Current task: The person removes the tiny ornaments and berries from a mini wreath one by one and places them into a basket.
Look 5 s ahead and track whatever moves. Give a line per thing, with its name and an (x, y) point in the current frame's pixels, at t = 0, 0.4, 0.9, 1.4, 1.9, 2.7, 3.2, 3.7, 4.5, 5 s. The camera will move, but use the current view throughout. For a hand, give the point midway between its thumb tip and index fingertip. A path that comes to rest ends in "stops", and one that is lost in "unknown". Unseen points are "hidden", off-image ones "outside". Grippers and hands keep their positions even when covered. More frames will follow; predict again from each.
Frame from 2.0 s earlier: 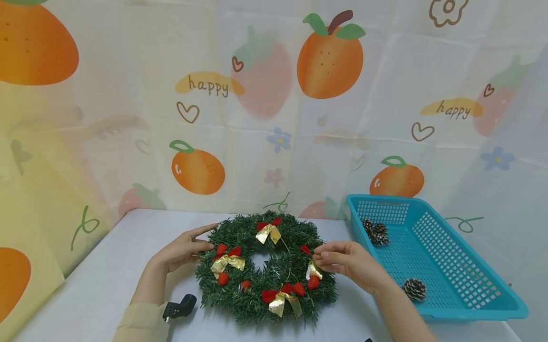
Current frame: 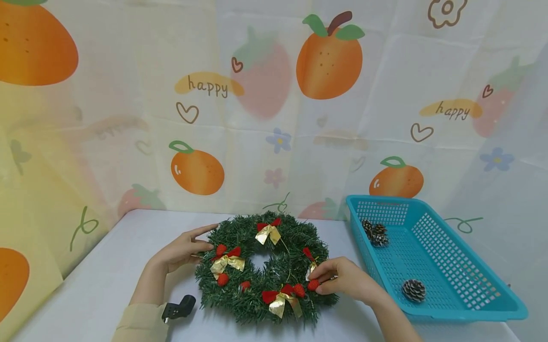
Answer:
small red berry ornament: (313, 284) (313, 282) (314, 275) (317, 264) (324, 254) (343, 239) (360, 231) (374, 229) (395, 227) (403, 230)
right hand: (306, 283) (306, 279) (307, 272) (311, 262) (318, 252) (335, 238) (353, 230) (368, 228) (389, 225) (397, 228)

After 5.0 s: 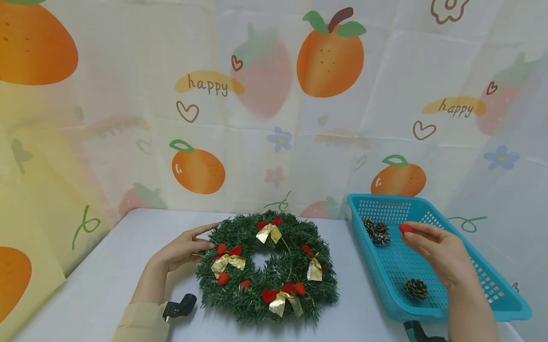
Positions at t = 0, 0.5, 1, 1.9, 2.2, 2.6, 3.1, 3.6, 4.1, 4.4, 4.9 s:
right hand: (398, 227) (401, 230) (400, 230) (400, 229) (401, 228) (398, 226) (393, 221) (380, 223) (364, 226) (349, 231) (322, 246)

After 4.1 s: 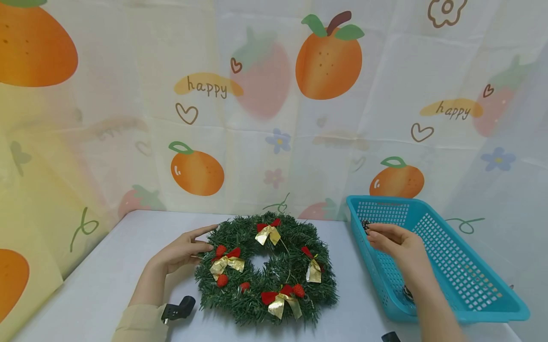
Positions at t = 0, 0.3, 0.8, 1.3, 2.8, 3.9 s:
right hand: (363, 227) (348, 233) (321, 248) (302, 261) (293, 285) (291, 286)

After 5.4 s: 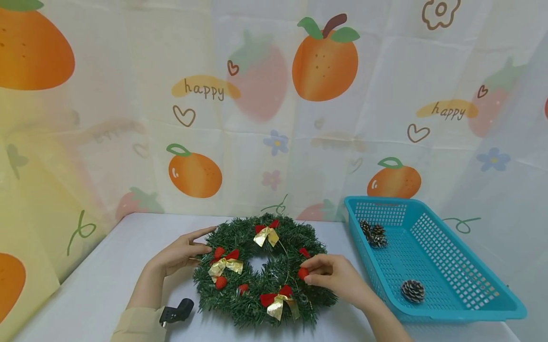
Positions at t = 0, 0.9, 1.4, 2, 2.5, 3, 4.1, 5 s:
small red berry ornament: (303, 273) (316, 258) (322, 252) (332, 246) (342, 241) (349, 237) (366, 233) (377, 233)
right hand: (297, 271) (311, 257) (318, 250) (326, 244) (337, 238) (344, 234) (361, 230) (373, 230)

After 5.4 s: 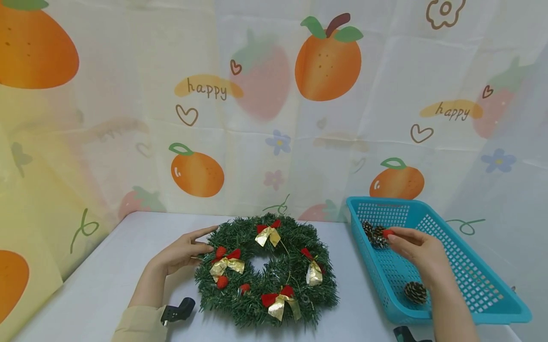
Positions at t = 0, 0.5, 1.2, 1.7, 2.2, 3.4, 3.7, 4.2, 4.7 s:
small red berry ornament: (387, 234) (389, 234) (389, 235) (401, 275) stops
right hand: (381, 230) (381, 230) (384, 230) (384, 231) (383, 231) (373, 229) (367, 229) (347, 233) (326, 239)

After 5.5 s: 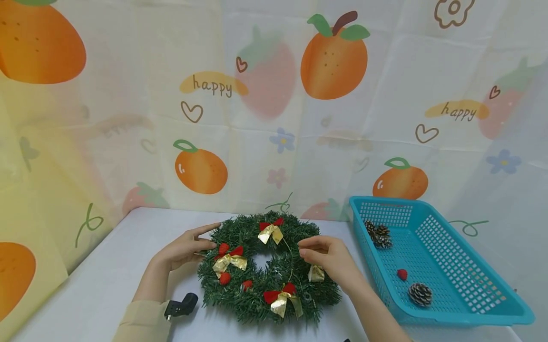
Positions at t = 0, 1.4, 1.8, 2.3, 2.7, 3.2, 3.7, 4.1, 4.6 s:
right hand: (294, 246) (255, 259) (246, 267) (241, 276) (239, 281) (238, 283) stops

